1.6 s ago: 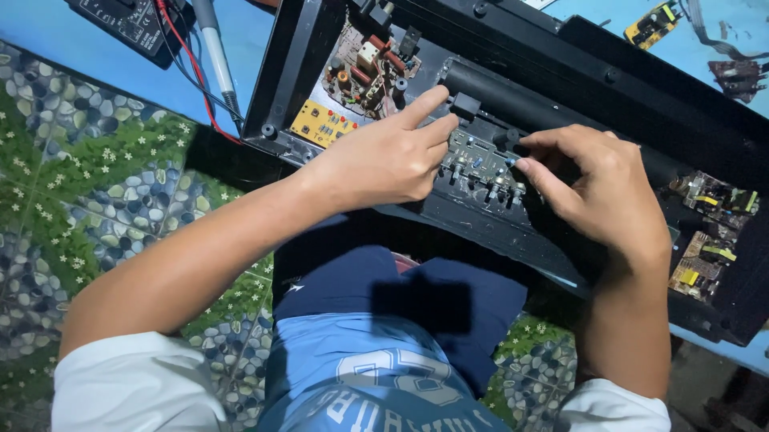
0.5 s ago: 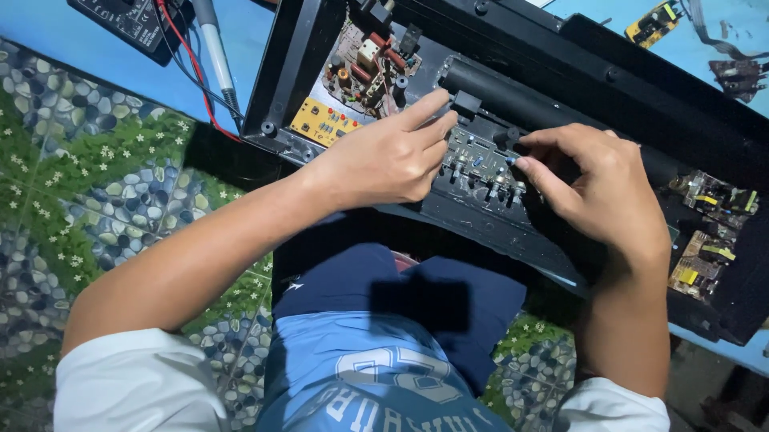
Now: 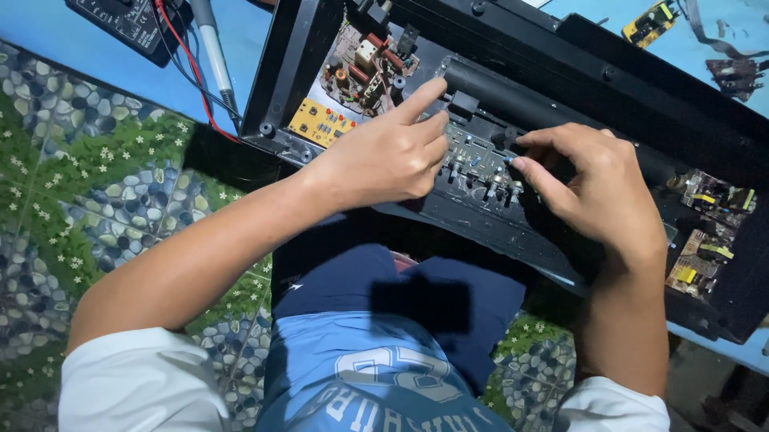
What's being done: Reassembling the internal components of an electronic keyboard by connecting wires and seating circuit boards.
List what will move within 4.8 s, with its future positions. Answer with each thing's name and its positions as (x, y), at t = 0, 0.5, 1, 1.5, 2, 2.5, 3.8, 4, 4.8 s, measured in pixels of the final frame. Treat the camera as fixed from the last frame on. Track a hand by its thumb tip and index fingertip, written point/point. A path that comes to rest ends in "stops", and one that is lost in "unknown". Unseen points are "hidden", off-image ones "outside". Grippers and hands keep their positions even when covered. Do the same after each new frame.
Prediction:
long green circuit board with knobs: (519, 179) (518, 178) (517, 178) (527, 176) (527, 181) (529, 182) (544, 183) stops
left hand: (418, 135)/(419, 143) (429, 141)/(431, 144) (435, 136)/(435, 132) (444, 134)/(465, 99) (322, 135)/(323, 123) (273, 189)/(272, 219) (317, 197)/(310, 212) stops
right hand: (524, 164)/(527, 142) (524, 162)/(527, 140) (522, 161)/(526, 140) (504, 164)/(503, 143) (462, 182)/(458, 151) (460, 173)/(451, 140) (456, 171)/(450, 138) (453, 169)/(449, 142) (440, 132)/(441, 116)

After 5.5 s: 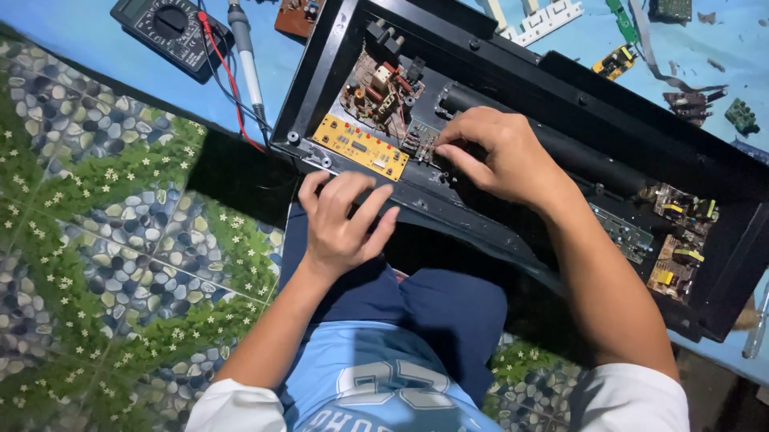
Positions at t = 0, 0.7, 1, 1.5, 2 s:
long green circuit board with knobs: (524, 193) (540, 191) (545, 200) (546, 203) (555, 214)
left hand: (398, 207)/(392, 187) (403, 202)/(405, 167) (404, 210)/(404, 165) (401, 208)/(401, 163) (402, 215)/(396, 171)
right hand: (443, 147)/(442, 145) (446, 153)/(451, 148) (451, 159)/(453, 151) (448, 161)/(457, 155) (451, 179)/(458, 168)

